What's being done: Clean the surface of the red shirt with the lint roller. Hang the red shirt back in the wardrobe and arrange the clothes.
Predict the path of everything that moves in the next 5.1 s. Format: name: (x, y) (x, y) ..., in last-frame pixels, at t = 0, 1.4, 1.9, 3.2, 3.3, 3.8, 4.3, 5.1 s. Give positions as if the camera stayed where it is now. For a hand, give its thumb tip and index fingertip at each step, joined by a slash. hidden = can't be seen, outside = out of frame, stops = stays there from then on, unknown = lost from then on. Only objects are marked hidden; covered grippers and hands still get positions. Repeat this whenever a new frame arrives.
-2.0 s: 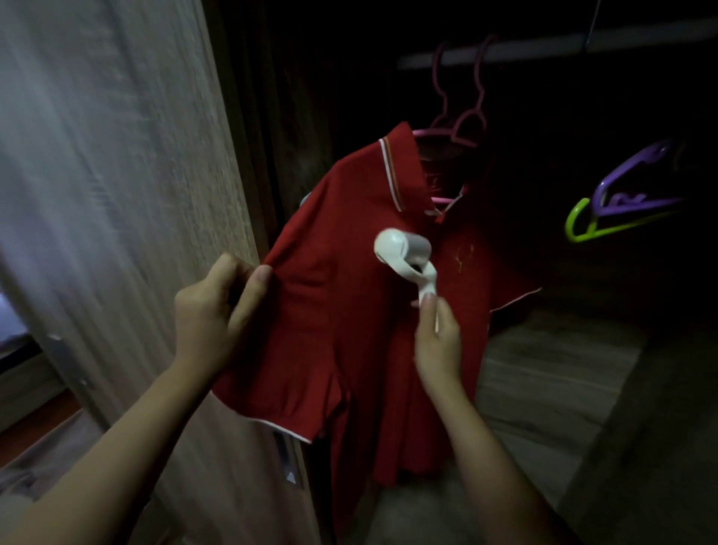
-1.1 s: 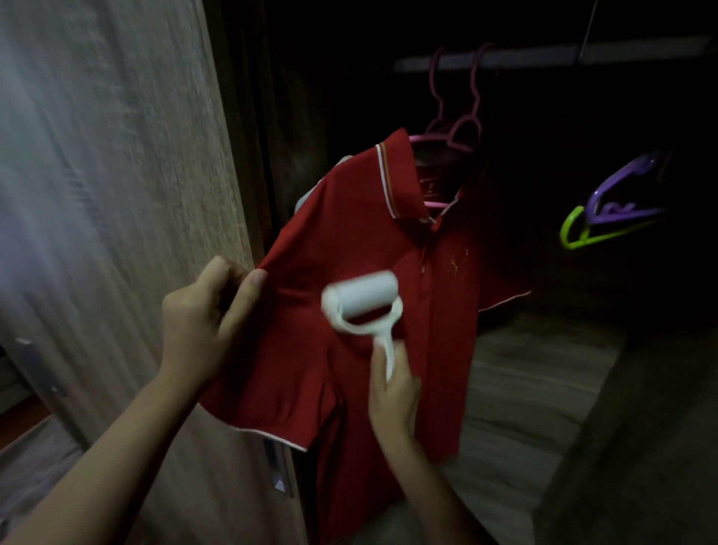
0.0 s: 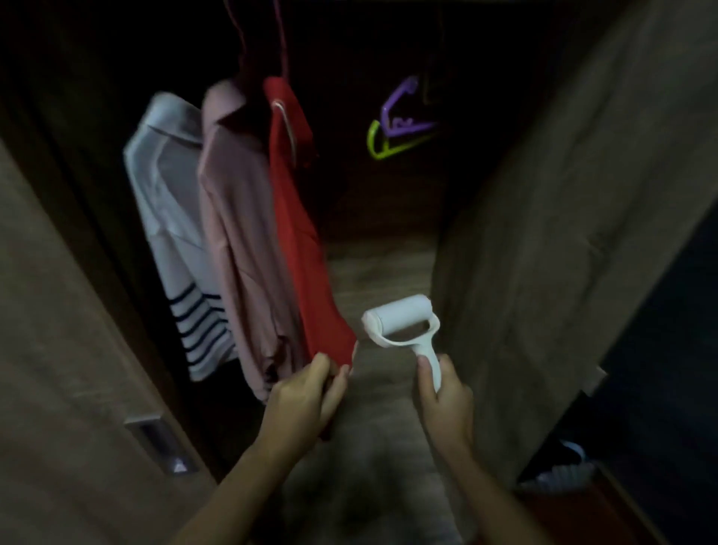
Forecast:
white lint roller: (404, 325) outside hidden hidden hidden hidden hidden hidden
red polo shirt with white trim: (309, 258) hidden hidden (311, 117) stops
left hand: (348, 370)/(333, 382) outside outside outside outside outside outside outside

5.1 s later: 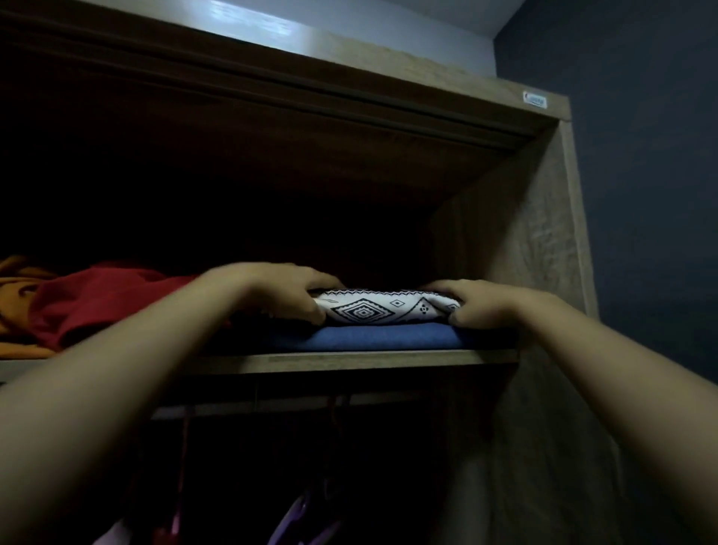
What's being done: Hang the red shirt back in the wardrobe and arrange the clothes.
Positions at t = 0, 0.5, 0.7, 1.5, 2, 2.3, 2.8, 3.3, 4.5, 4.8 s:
red polo shirt with yellow trim: (112, 301) (112, 301) (112, 301) (198, 286) (204, 228) (191, 230) hidden hidden hidden hidden
left hand: (326, 319)/(349, 297) (343, 311)/(344, 304) (309, 273)/(313, 239) (195, 250)/(205, 209) (129, 159)/(133, 101) (92, 139)/(94, 75) outside unknown
right hand: (442, 317)/(415, 293) (408, 327)/(392, 301) (356, 332)/(357, 268) (317, 371)/(291, 288) (307, 367)/(299, 287) (323, 394)/(363, 251) unknown

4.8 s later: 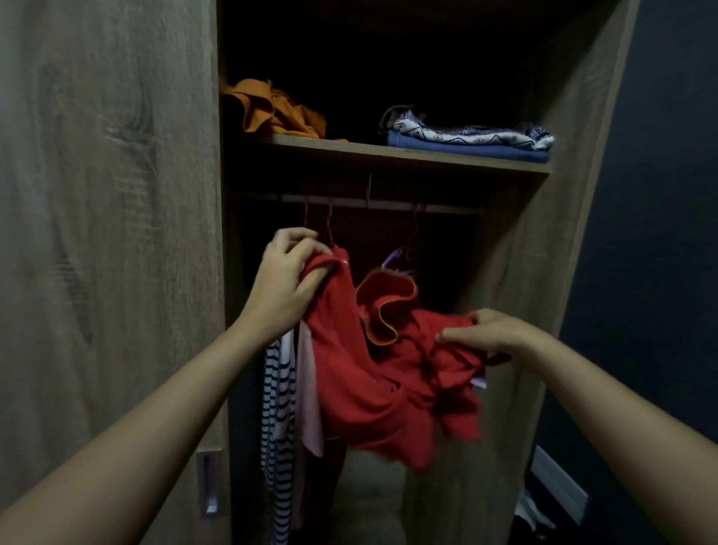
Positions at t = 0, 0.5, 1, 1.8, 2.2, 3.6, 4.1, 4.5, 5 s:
red polo shirt with yellow trim: (387, 371) (378, 436) (354, 417) (486, 388) (494, 364) (495, 376) (479, 388) (461, 454) (476, 491)
purple plastic hanger: (395, 262) (395, 262) (395, 262) (400, 264) (404, 266) (419, 263) (380, 321) (411, 325) (425, 325)
left hand: (329, 263)/(332, 256) (409, 258)/(406, 254) (300, 250)/(297, 246) (398, 264)/(395, 252) (403, 260)/(395, 253) (392, 279)/(390, 278) (328, 349)/(314, 344) (334, 356)/(323, 334) (362, 493)/(372, 429)
right hand: (436, 335)/(449, 333) (395, 336)/(393, 323) (480, 362)/(453, 339) (509, 291)/(494, 274) (515, 289)/(508, 289) (513, 291)/(496, 276) (477, 297)/(458, 271) (428, 312)/(443, 297) (445, 324)/(452, 297)

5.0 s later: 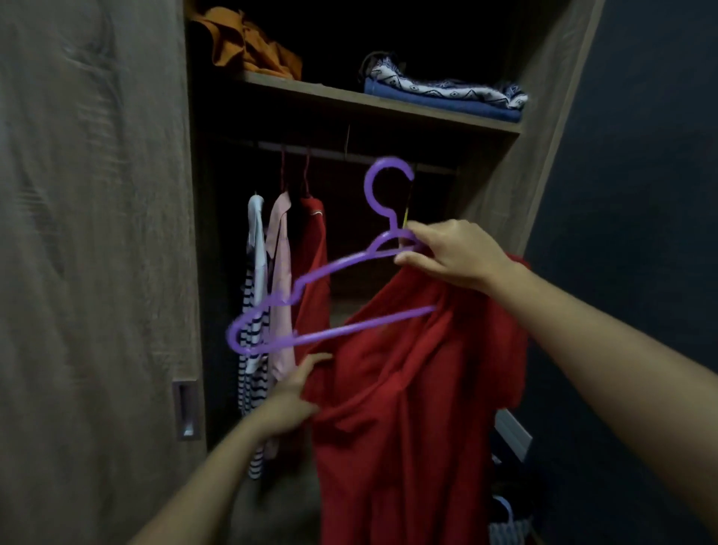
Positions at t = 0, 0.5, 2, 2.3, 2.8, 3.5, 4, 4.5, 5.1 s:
red polo shirt with yellow trim: (415, 405) (370, 419) (298, 377) (339, 355) (382, 271) (370, 236) (359, 208) stops
purple plastic hanger: (387, 270) (378, 304) (342, 280) (366, 266) (383, 210) (362, 178) hidden hidden hidden
orange T-shirt: (247, 47) (247, 47) (247, 47) (247, 47) (247, 47) (247, 47) (247, 47) (267, 53) (296, 187)
left hand: (320, 411)/(333, 360) (332, 344)/(327, 304) (287, 282)/(279, 275) (350, 286)/(334, 279) (333, 221)/(302, 203) (333, 228)/(312, 198) (345, 48)/(337, 54) (307, 60)/(290, 23) (306, 127)/(320, 128)
right hand: (395, 259)/(409, 241) (397, 284)/(411, 296) (362, 282)/(359, 273) (363, 256)/(361, 272) (372, 240)/(370, 227) (356, 198)/(356, 195) (351, 130)/(352, 107) (343, 104)/(358, 61) (340, 110)/(334, 115)

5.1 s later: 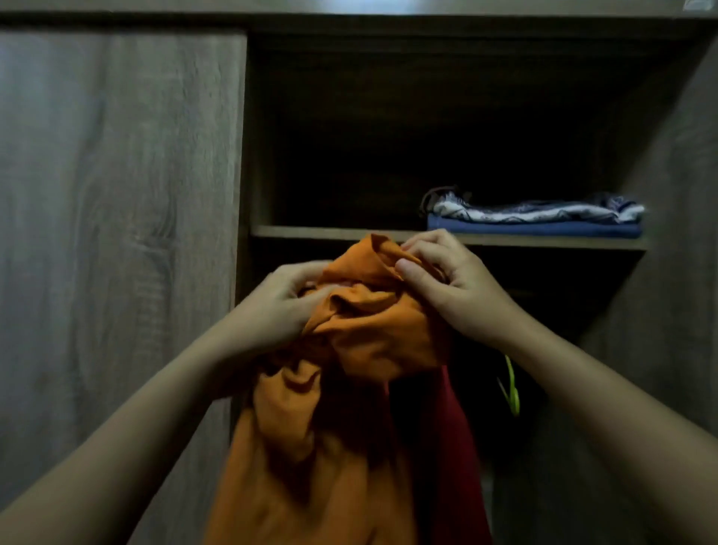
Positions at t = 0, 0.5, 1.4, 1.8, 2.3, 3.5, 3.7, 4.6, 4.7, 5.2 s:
lime green plastic hanger: (512, 385) (512, 385) (512, 385) (507, 371) (510, 349) (461, 541) (425, 514) outside outside outside
orange T-shirt: (337, 388) outside outside outside outside outside outside outside outside outside
left hand: (353, 300)/(372, 297) (353, 402)/(358, 416) (460, 494)/outside (518, 367)/(479, 355) (514, 347)/(512, 343) outside outside outside outside outside
right hand: (397, 271)/(390, 276) (417, 433)/(419, 454) outside/(578, 494) (634, 469)/(596, 436) (636, 486)/(598, 442) (484, 542)/(439, 462) (513, 493)/(492, 436) outside outside outside

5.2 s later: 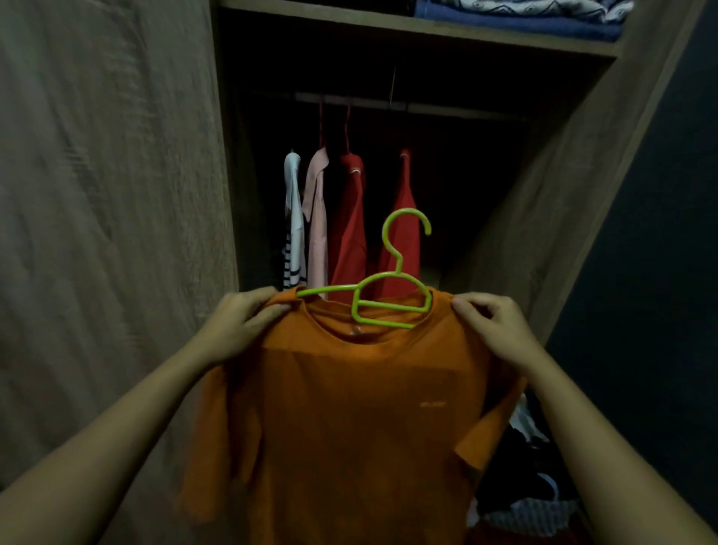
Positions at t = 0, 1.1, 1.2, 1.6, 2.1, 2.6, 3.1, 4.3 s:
lime green plastic hanger: (392, 299) (348, 260) (358, 265) (367, 281) (427, 254) (371, 268) (352, 261) (487, 156)
orange T-shirt: (365, 421) (330, 395) (329, 397) (348, 405) (358, 376) (345, 397) (330, 390) (485, 256)
left hand: (287, 305)/(289, 313) (245, 266)/(252, 271) (255, 269)/(263, 276) (276, 285)/(271, 289) (193, 294)/(204, 293) (260, 274)/(268, 268) (252, 272)/(264, 265) (433, 177)/(392, 158)
right hand: (456, 301)/(443, 305) (479, 323)/(490, 318) (464, 301)/(471, 287) (430, 286)/(421, 306) (488, 266)/(476, 282) (436, 269)/(430, 294) (455, 258)/(445, 252) (489, 193)/(486, 190)

